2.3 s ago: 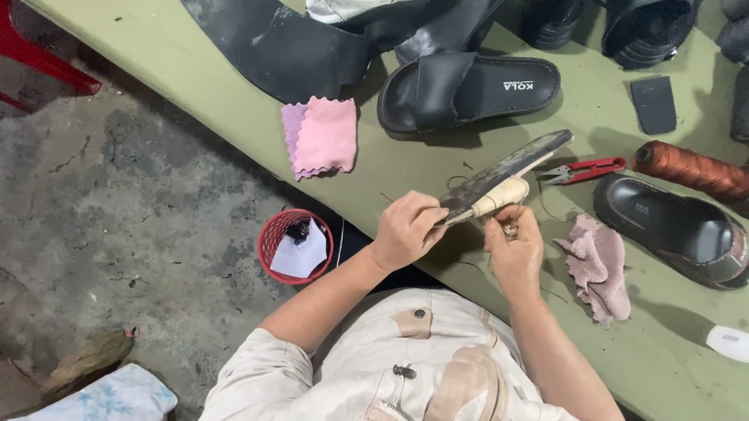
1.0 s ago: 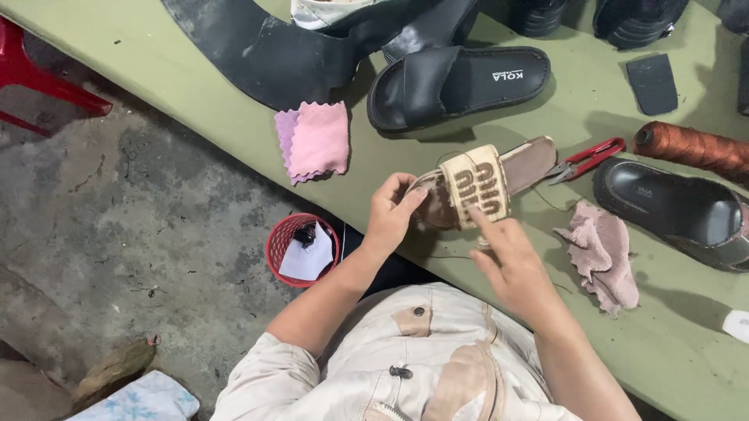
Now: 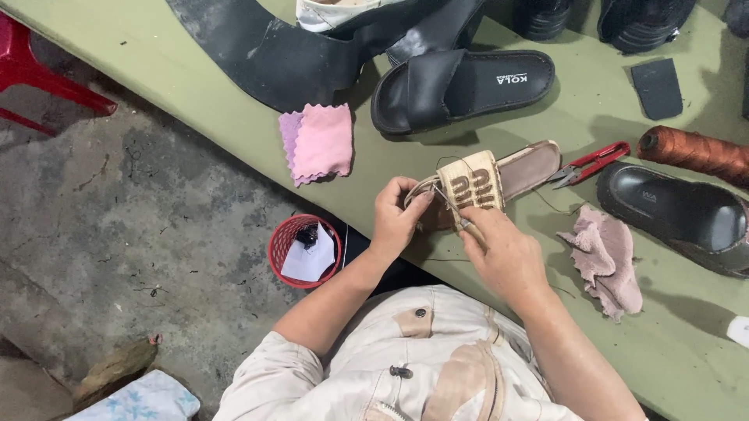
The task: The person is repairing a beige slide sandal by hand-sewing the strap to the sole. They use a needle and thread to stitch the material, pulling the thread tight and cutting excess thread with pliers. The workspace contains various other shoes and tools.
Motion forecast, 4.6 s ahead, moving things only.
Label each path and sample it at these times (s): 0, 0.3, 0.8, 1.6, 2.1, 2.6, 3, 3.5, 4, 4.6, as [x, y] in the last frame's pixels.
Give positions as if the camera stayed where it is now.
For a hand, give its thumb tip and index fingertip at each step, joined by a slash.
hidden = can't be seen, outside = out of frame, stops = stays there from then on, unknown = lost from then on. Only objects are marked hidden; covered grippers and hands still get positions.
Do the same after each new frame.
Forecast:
beige slide sandal: [482, 185] [485, 186] [487, 191] [488, 197] [486, 195] [477, 187] [483, 184] [485, 187] [484, 186] [468, 174]
wooden-handled sewing awl: [469, 228] [476, 233] [473, 245] [479, 253] [477, 255] [479, 258] [478, 255] [482, 254] [468, 253] [461, 245]
left hand: [429, 194]/[420, 193] [434, 196]/[426, 194] [436, 202]/[429, 194] [431, 196]/[432, 205] [433, 202]/[424, 202] [435, 213]/[425, 210] [433, 211]/[433, 213] [438, 210]/[434, 204] [434, 210]/[432, 212] [422, 194]/[415, 192]
right hand: [463, 236]/[463, 215] [468, 242]/[465, 217] [464, 249]/[466, 226] [472, 255]/[474, 235] [470, 258]/[471, 240] [471, 262]/[471, 242] [466, 257]/[466, 239] [477, 262]/[475, 241] [471, 261]/[464, 242] [462, 232]/[447, 215]

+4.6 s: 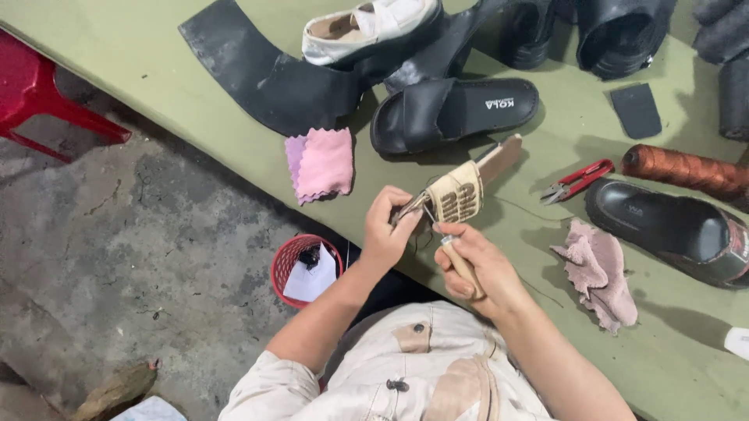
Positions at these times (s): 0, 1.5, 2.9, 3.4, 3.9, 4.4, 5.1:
beige slide sandal: [459, 188] [468, 200] [475, 206] [471, 199] [471, 198] [475, 206] [492, 223]
wooden-handled sewing awl: [455, 256] [465, 248] [465, 274] [461, 251] [465, 248] [462, 263] [484, 276]
strand of brown thread: [444, 179] [444, 179] [444, 179] [444, 179] [444, 179] [444, 179] [474, 219]
left hand: [416, 207]/[411, 206] [428, 222]/[424, 205] [431, 234]/[424, 226] [429, 228]/[424, 209] [425, 228]/[421, 214] [423, 238]/[422, 229] [463, 232]/[466, 228]
right hand: [456, 244]/[442, 228] [460, 255]/[464, 232] [465, 262]/[443, 266] [461, 250]/[448, 241] [454, 252]/[460, 232] [457, 243]/[441, 237] [476, 285]/[487, 266]

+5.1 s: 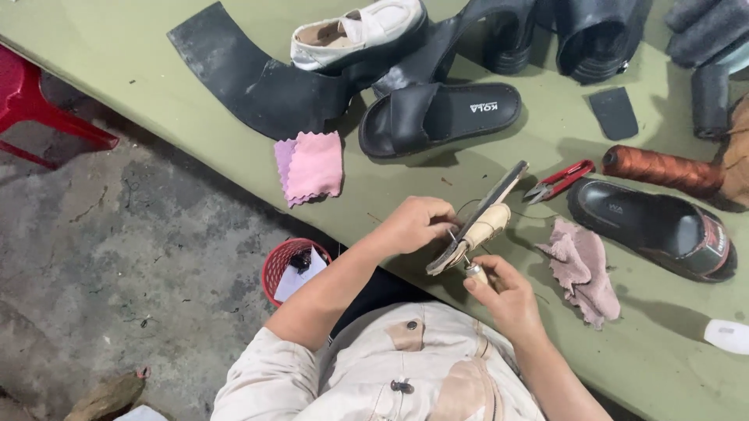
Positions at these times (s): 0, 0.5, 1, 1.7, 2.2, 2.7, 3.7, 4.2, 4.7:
strand of brown thread: [463, 213] [443, 226] [447, 230] [450, 236] [450, 236] [450, 235] [474, 241] stops
left hand: [454, 230]/[457, 226] [429, 231]/[430, 231] [436, 227]/[438, 228] [441, 235]/[445, 234] [442, 233]/[447, 233] [444, 235]/[449, 234] [441, 245]/[459, 215] [451, 250]/[470, 249] [451, 242]/[467, 243]
right hand: [468, 282]/[478, 263] [461, 279]/[469, 267] [466, 278]/[467, 261] [455, 295]/[468, 271] [467, 280]/[467, 273] [472, 272]/[463, 273] [480, 274]/[470, 268] stops

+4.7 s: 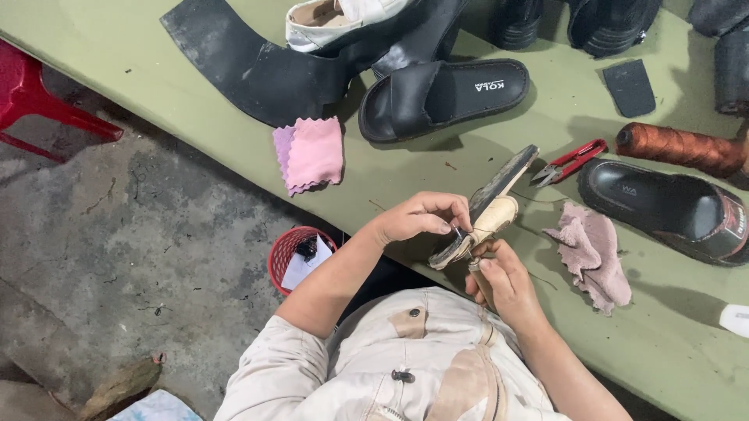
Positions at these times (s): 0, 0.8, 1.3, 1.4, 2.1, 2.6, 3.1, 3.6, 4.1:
beige slide sandal: [488, 209] [488, 209] [487, 204] [485, 203] [478, 196] stops
wooden-handled sewing awl: [479, 271] [476, 270] [473, 246] [471, 245] hidden hidden hidden hidden [465, 238]
strand of brown thread: [474, 229] [466, 228] [468, 222] [466, 222] [455, 210] [453, 210] stops
left hand: [452, 229]/[469, 230] [457, 229]/[456, 230] [455, 226]/[454, 227] [453, 226]/[452, 226] [440, 217]/[438, 219] [436, 214]/[439, 217] [430, 211]/[435, 214] [428, 204]/[436, 215] [433, 212]/[434, 219]
right hand: [484, 260]/[473, 254] [480, 263]/[472, 253] [462, 247]/[463, 249] [458, 245]/[460, 247] [456, 232]/[457, 234] [448, 231]/[459, 244] [445, 227]/[460, 244] [451, 235]/[460, 231] [455, 232]/[451, 230]

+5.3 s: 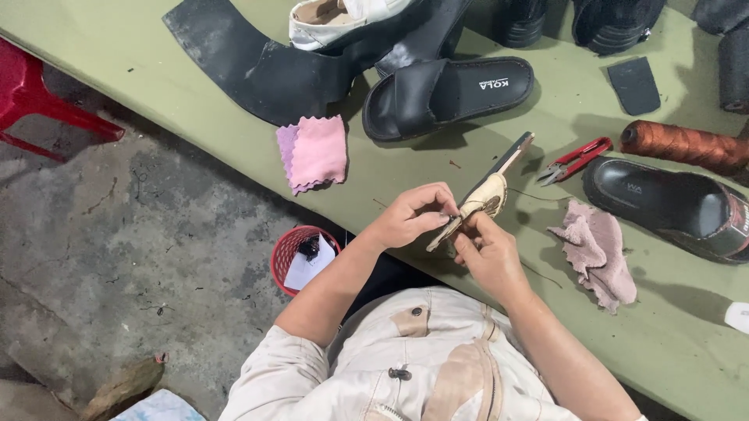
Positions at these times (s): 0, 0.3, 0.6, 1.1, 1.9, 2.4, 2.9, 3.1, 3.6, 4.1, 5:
beige slide sandal: [483, 194] [483, 194] [484, 194] [486, 196] [484, 196] [485, 196] [479, 193] [477, 192] [470, 189] [463, 187] [463, 180]
strand of brown thread: [460, 210] [461, 208] [462, 208] [473, 207] [463, 210] [464, 210] [453, 209] [451, 205] [446, 202] [439, 197] [438, 186]
left hand: [450, 216]/[457, 215] [451, 214]/[453, 215] [452, 217]/[453, 215] [450, 218]/[471, 212] [444, 215]/[448, 213] [447, 217]/[452, 218] [437, 212]/[445, 213] [436, 211]/[444, 212] [426, 212]/[434, 208] [426, 226]/[424, 205] [406, 195]/[417, 185]
right hand: [460, 235]/[461, 235] [458, 235]/[464, 236] [460, 236]/[464, 237] [458, 237]/[463, 241] [456, 234]/[461, 231] [467, 231]/[464, 235] [455, 229]/[460, 231] [456, 228]/[460, 222] [440, 223]/[453, 229] [427, 219]/[449, 230] [425, 196]/[442, 215]

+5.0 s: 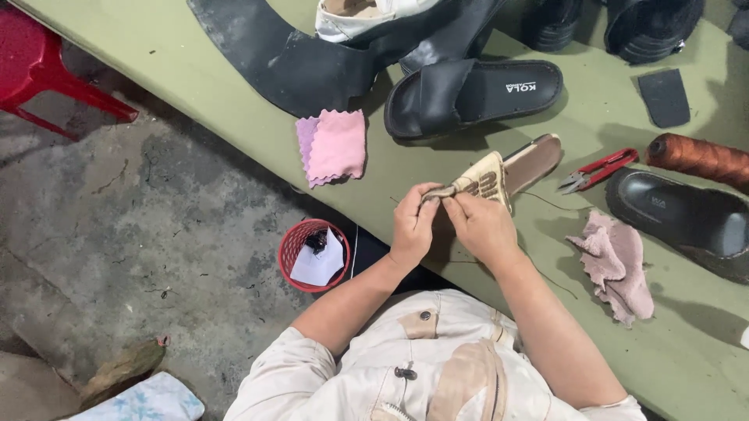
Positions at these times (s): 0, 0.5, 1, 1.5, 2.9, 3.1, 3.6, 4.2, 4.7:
beige slide sandal: [489, 182] [496, 186] [493, 194] [494, 196] [492, 197] [493, 191] stops
wooden-handled sewing awl: hidden [482, 260] [493, 288] [516, 252] hidden [564, 256] stops
strand of brown thread: [461, 187] [456, 192] [460, 217] [479, 221] [491, 207] [482, 206] [458, 202] [468, 196] [463, 205]
right hand: [448, 196]/[464, 217] [454, 203]/[454, 216] [470, 236]/[457, 236] [510, 243]/[508, 237] [551, 215]/[559, 199] [467, 214]/[482, 202] [465, 209]/[464, 207] [479, 201]/[477, 197] [472, 206]/[465, 212]

